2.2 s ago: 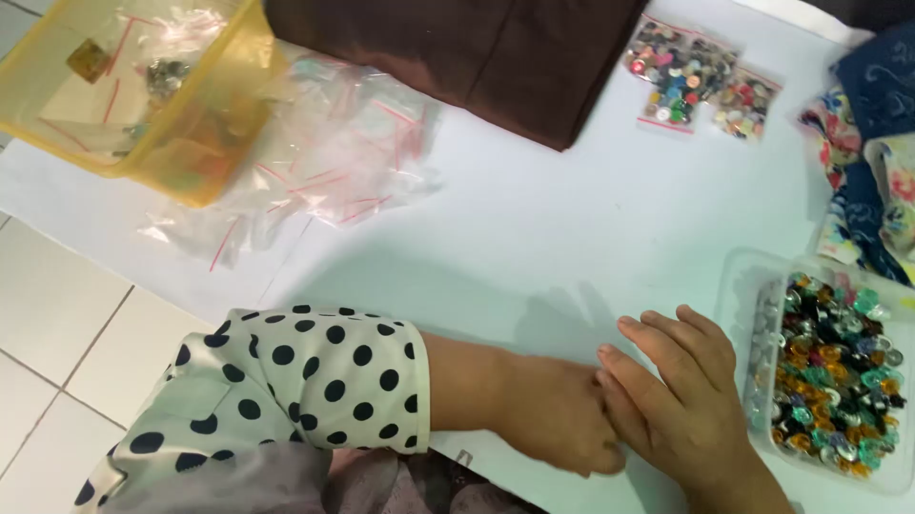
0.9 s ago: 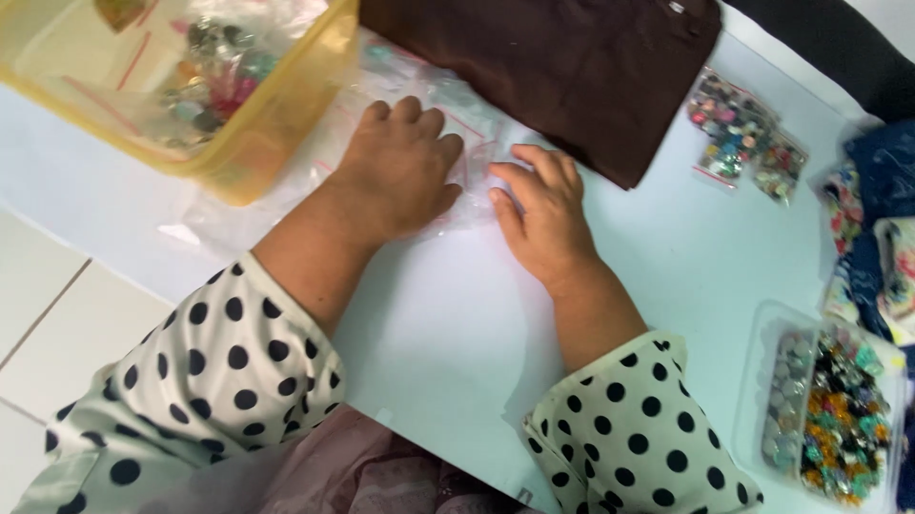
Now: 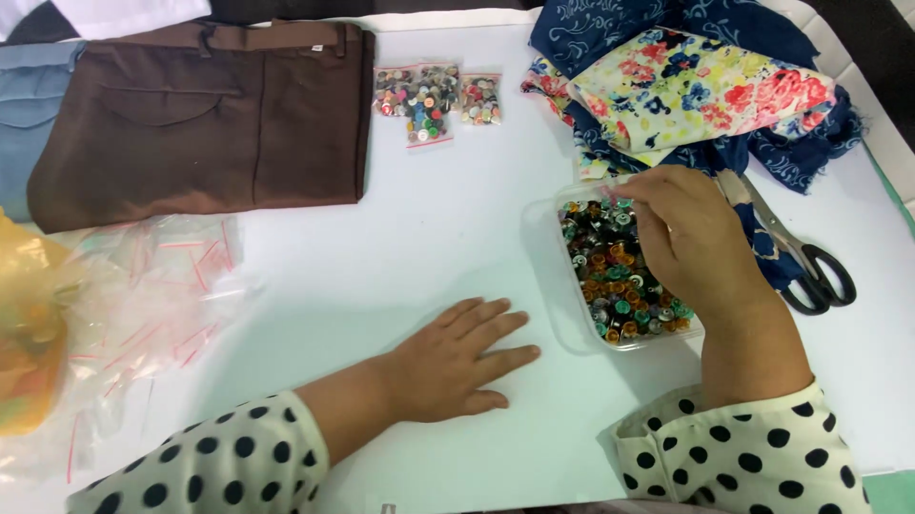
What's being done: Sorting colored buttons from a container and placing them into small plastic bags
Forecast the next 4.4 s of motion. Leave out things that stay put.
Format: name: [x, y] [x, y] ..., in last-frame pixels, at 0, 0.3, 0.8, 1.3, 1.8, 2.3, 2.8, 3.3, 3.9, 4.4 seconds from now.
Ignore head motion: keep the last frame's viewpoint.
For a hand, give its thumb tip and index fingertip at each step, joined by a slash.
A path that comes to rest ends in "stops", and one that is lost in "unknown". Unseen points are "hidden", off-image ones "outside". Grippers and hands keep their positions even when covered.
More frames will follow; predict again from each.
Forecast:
left hand: [506, 401]/[533, 351] [595, 403]/[640, 344] [578, 395]/[629, 335] [577, 396]/[627, 339] [579, 400]/[628, 342] [578, 401]/[629, 343] [580, 402]/[630, 342] [578, 402]/[631, 341] [594, 375]/[607, 287] [580, 340]/[580, 255]
right hand: [643, 203]/[614, 190] [653, 226]/[622, 208] [649, 272]/[602, 252] [642, 293]/[607, 287] [679, 229]/[649, 219] [627, 263]/[619, 249] [651, 233]/[630, 228] [618, 256]/[611, 250] [619, 256]/[615, 242] [608, 282]/[606, 269]

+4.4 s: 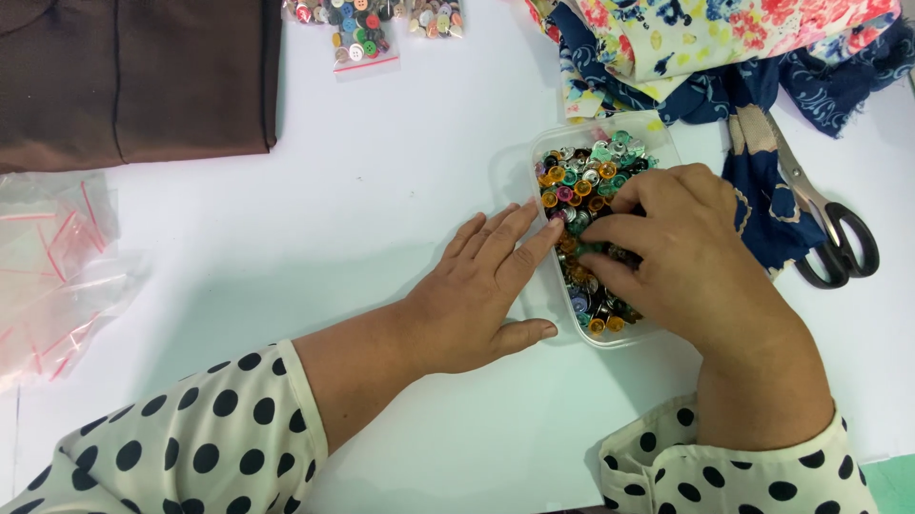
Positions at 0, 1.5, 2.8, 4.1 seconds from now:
amber button: hidden hidden [599, 230] [397, 339]
left hand: [551, 329]/[555, 225] [546, 332]/[555, 226] [546, 291]/[555, 243] [389, 335]/[374, 322]
right hand: [588, 256]/[587, 240] [574, 262]/[563, 245] [604, 228]/[603, 223] [405, 326]/[393, 312]

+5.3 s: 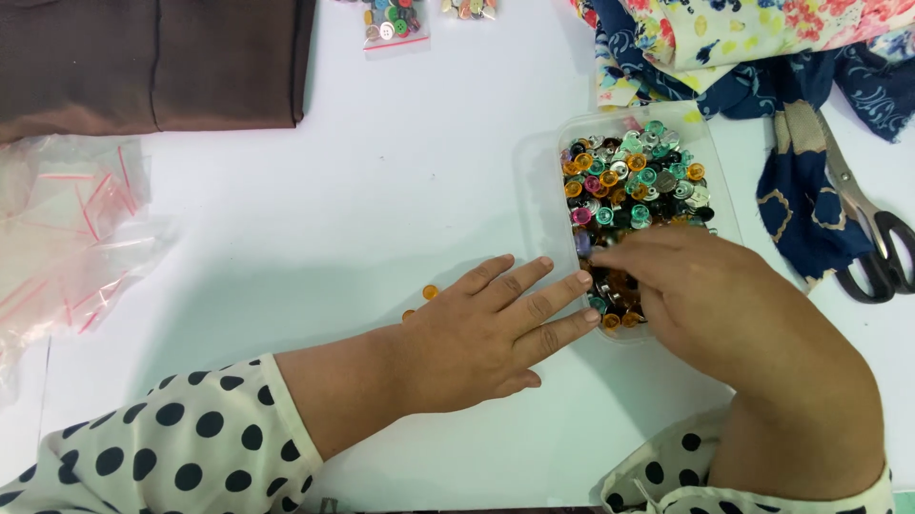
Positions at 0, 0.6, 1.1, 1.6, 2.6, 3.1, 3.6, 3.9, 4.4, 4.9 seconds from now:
silver button: hidden [624, 262] [618, 253] [558, 342] [322, 295] hidden hidden hidden hidden hidden
silver button: hidden hidden hidden hidden [644, 210] [366, 269] [338, 330] [337, 325] hidden hidden
left hand: [533, 384]/[589, 317] [530, 378]/[585, 313] [551, 358]/[581, 319] [552, 340]/[539, 337] [313, 294]/[291, 301] [309, 270]/[301, 309] [308, 306]/[298, 343] [316, 306]/[314, 338] [354, 327]/[342, 319] [371, 312]/[369, 312]
right hand: [647, 278]/[599, 252] [632, 272]/[629, 266] [635, 254]/[633, 255] [571, 333]/[571, 345] [646, 219]/[657, 200] [375, 267]/[373, 271] [358, 333]/[350, 333] [356, 337]/[342, 332] [494, 249]/[492, 242] [619, 221]/[622, 196]

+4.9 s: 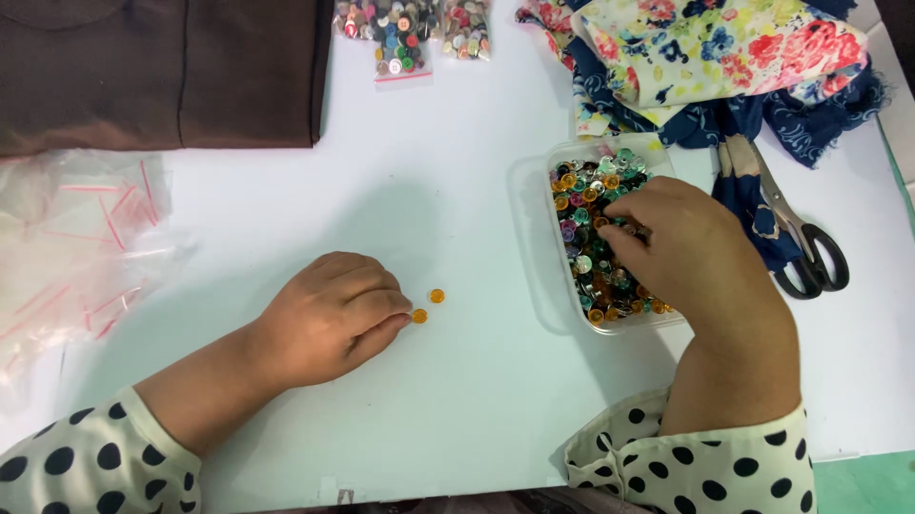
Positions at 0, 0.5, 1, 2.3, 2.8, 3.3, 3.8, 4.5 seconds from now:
amber button: hidden hidden [583, 188] [439, 331] stops
amber button: hidden hidden hidden hidden hidden [459, 267] [413, 308] hidden
left hand: [404, 309]/[402, 309] [592, 203]/[597, 186] [580, 201]/[579, 196] [492, 257]/[500, 249] [554, 183]/[552, 188] [454, 271]/[467, 267] [410, 324]/[413, 295] [448, 317]/[450, 288]
right hand: [610, 231]/[611, 210] [630, 222]/[639, 233] [617, 205]/[630, 208] [610, 182]/[601, 162] [612, 200]/[597, 195] [510, 296]/[497, 292] [443, 318]/[428, 304] [675, 185]/[666, 183]

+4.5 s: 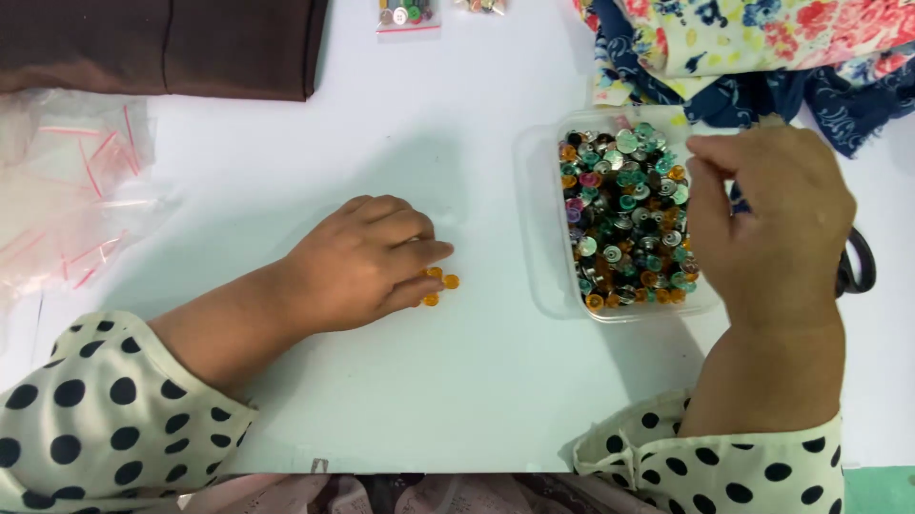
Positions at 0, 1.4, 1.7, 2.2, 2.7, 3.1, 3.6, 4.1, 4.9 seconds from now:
amber button: hidden [531, 235] [381, 290] [383, 297] [384, 306] [384, 306] [384, 306] [384, 306] hidden
amber button: hidden [600, 200] [541, 239] [460, 293] [445, 296] stops
amber button: hidden hidden hidden hidden hidden hidden hidden [619, 270] [399, 303]
left hand: [439, 283]/[443, 252] [524, 231]/[518, 234] [374, 289]/[375, 290] [373, 287]/[381, 274] [393, 283]/[408, 283] [654, 237]/[661, 233] [635, 201]/[633, 206] [446, 254]/[457, 253] [369, 260]/[369, 270]
right hand: [702, 149]/[692, 147] [613, 213]/[619, 194] [468, 300]/[463, 306] [435, 315]/[445, 302] [703, 215]/[694, 199] [672, 228]/[674, 211] [675, 223]/[681, 212] [617, 265]/[631, 258] [407, 290]/[397, 283]

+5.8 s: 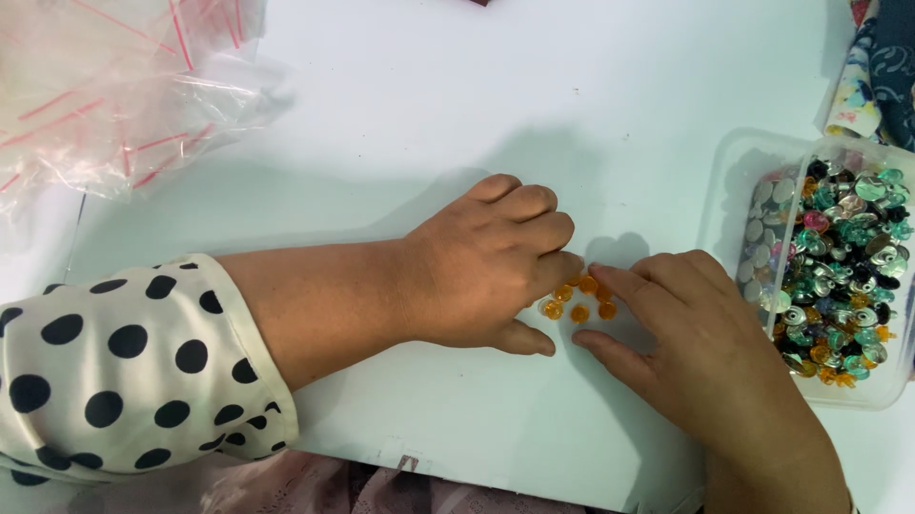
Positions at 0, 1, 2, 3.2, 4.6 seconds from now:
left hand: [546, 353]/[572, 265] [540, 325]/[558, 263] [529, 322]/[543, 277] [546, 337]/[575, 272] [6, 389]/outside
right hand: [583, 337]/[600, 271] [582, 324]/[588, 276] [595, 321]/[592, 277] [583, 310]/[610, 278] outside

